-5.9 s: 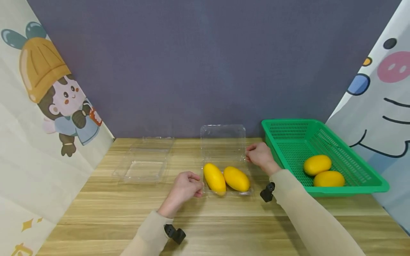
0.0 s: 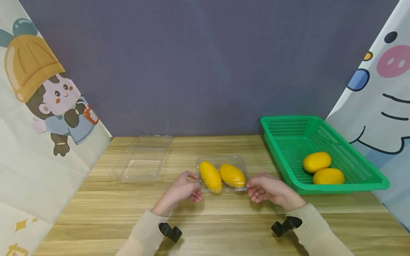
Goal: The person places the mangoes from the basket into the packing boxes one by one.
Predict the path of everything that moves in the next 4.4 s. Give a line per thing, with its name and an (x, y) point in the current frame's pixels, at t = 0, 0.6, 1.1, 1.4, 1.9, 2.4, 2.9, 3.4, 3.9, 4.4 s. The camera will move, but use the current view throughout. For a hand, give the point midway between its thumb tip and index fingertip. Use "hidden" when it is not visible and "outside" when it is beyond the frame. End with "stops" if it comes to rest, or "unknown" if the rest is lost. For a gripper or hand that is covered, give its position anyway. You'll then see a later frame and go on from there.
right hand: (250, 191) (249, 191) (250, 192) (250, 191) (250, 192) (249, 192) (249, 192) (249, 192) (247, 191) (245, 183)

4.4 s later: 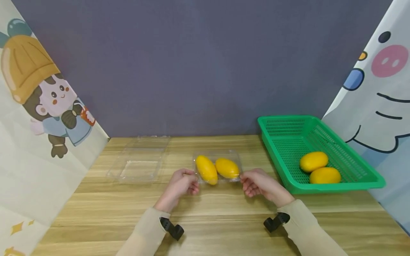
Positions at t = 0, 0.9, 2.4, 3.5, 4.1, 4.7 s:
clear plastic clamshell box with two mangoes: (217, 167) (216, 155) (219, 150) stops
left hand: (198, 178) (199, 166) (196, 161) (154, 160) (127, 159) (108, 172)
right hand: (242, 183) (240, 169) (242, 159) stops

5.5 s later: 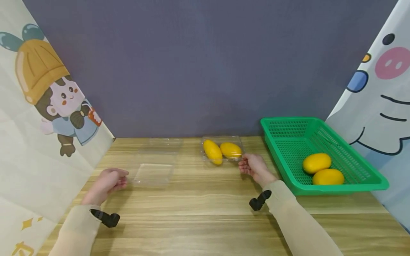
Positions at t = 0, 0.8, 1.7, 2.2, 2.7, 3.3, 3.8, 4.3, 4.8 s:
clear plastic clamshell box with two mangoes: (222, 150) (227, 148) (229, 145) stops
clear plastic clamshell box: (156, 163) (168, 164) (178, 171) (185, 177) (186, 181) (192, 193) (196, 194) (198, 191) (200, 185)
left hand: (125, 175) (140, 177) (150, 186) (156, 193) (159, 203) (167, 202) (171, 204) (174, 199) (176, 191)
right hand: (244, 158) (248, 156) (249, 164) (226, 185) (212, 190) (220, 201) (223, 202) (226, 200) (228, 195)

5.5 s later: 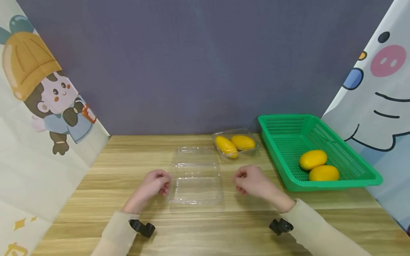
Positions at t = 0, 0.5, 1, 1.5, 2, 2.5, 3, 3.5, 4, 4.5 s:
yellow mango: (313, 159) (313, 159) (313, 159) (313, 159) (312, 160) (314, 161) (313, 160) (316, 150) (311, 143) (297, 141)
right hand: (236, 184) (263, 168) (296, 146) (311, 143) (306, 153) (311, 163) (310, 158) (311, 150) (308, 144) (294, 142)

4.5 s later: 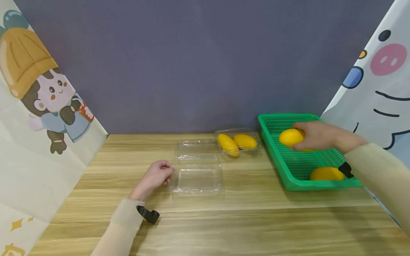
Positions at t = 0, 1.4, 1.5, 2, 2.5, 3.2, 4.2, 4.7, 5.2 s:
yellow mango: (297, 140) (249, 142) (246, 143) (236, 148) (222, 155) (210, 166) (207, 178) (205, 178) (193, 179)
right hand: (294, 140) (246, 140) (243, 140) (231, 143) (216, 149) (206, 158) (200, 181) (200, 181) (191, 183)

